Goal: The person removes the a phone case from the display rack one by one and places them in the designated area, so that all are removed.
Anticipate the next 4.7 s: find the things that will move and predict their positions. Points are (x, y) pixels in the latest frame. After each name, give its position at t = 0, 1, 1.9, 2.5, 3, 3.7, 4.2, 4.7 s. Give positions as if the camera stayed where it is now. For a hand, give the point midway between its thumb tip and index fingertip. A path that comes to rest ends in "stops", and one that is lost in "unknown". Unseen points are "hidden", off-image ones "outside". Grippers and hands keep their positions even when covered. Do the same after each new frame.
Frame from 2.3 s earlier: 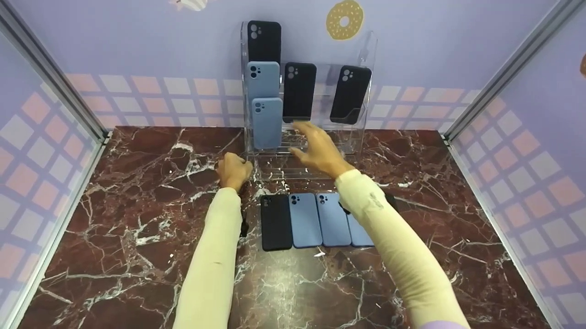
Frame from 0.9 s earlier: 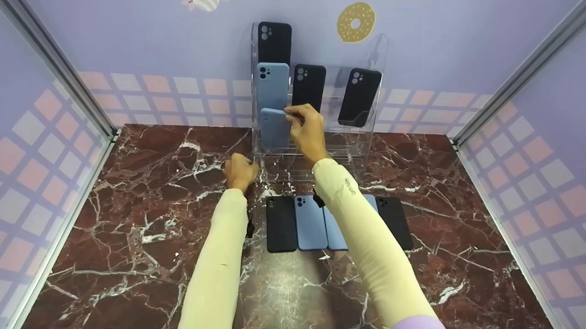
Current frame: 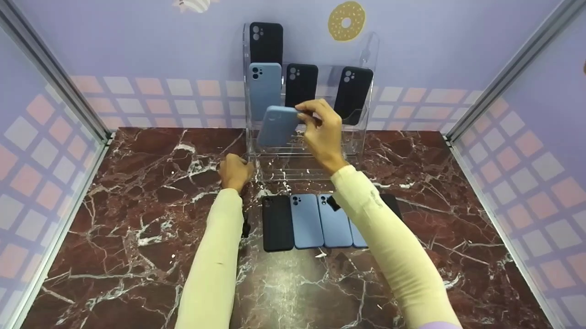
light blue phone case: (277, 127) (390, 172) (426, 204) (420, 218) stops
right hand: (295, 108) (405, 148) (434, 175) (423, 187) (417, 188) (417, 189) (402, 171) (377, 152)

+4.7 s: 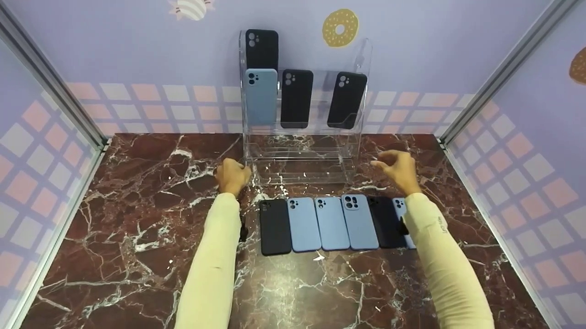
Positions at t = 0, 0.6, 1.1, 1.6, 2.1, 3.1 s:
left hand: (243, 165) (243, 165) (243, 164) (240, 162) (251, 138) (345, 80)
right hand: (372, 155) (350, 158) (351, 164) stops

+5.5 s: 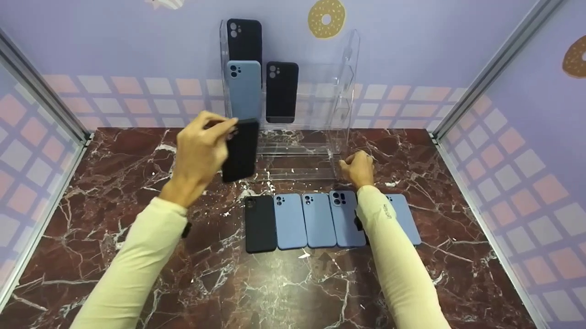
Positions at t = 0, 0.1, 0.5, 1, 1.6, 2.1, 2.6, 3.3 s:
black phone case: (241, 151) (231, 160) (214, 200) (218, 216) (226, 222) stops
left hand: (228, 124) (220, 131) (205, 163) (210, 179) (220, 187) (220, 189) (215, 159) (266, 78)

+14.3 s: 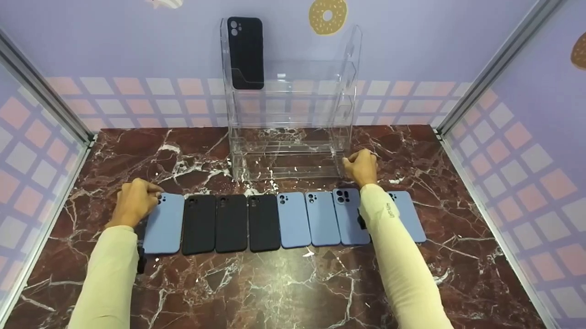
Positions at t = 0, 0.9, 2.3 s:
left hand: (158, 189) (159, 192) (228, 32)

